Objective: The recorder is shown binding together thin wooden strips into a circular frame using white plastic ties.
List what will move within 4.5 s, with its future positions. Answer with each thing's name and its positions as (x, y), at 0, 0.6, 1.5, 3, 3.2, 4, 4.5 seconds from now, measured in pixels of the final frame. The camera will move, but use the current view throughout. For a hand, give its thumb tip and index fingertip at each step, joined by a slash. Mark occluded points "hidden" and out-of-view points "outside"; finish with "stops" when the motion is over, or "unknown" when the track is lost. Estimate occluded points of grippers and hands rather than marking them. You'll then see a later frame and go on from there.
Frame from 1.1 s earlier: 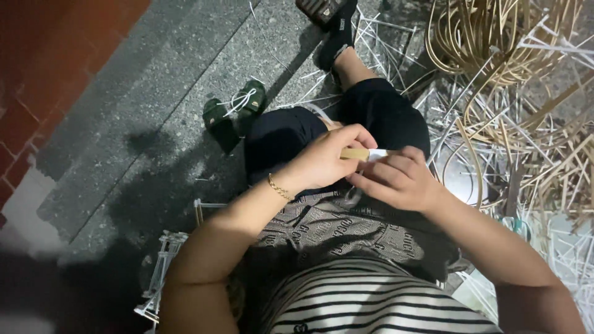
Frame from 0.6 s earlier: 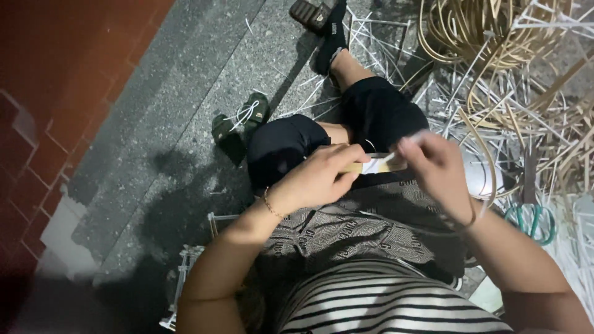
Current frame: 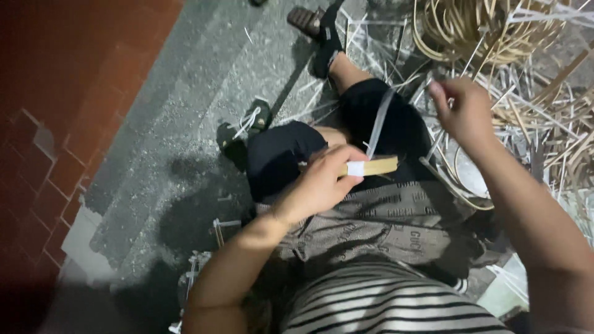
curved wooden strip frame: (364, 168) (365, 155) (371, 157) (370, 171) (367, 158) (367, 154) (365, 150)
long white plastic tie: (388, 97) (409, 182) (387, 239) (362, 83) (336, 75) (373, 251) (407, 100)
left hand: (361, 175)/(364, 159) (367, 171)/(367, 148) (371, 167)/(363, 140) (382, 174)/(359, 154) (376, 161)/(353, 142) (360, 141)/(345, 129) (361, 148)/(354, 128)
right hand: (427, 95)/(432, 100) (398, 156)/(394, 145) (417, 130)/(404, 115) (382, 159)/(374, 144) (386, 158)/(392, 143) (401, 170)/(396, 156) (388, 142)/(388, 136)

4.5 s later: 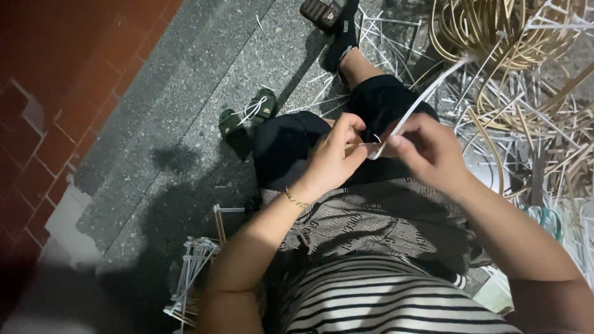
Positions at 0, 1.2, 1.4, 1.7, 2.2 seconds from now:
curved wooden strip frame: (369, 150) (398, 161) (398, 163) (388, 161) (389, 141)
long white plastic tie: (416, 104) (509, 179) (456, 247) (537, 193) (320, 105)
left hand: (365, 148)/(360, 127) (386, 167)/(391, 145) (379, 164)/(384, 149) (367, 143)/(378, 125) (316, 127)/(324, 123)
right hand: (394, 144)/(395, 138) (483, 184)/(456, 187) (432, 216)/(424, 216) (438, 145)/(426, 143) (356, 144)/(333, 123)

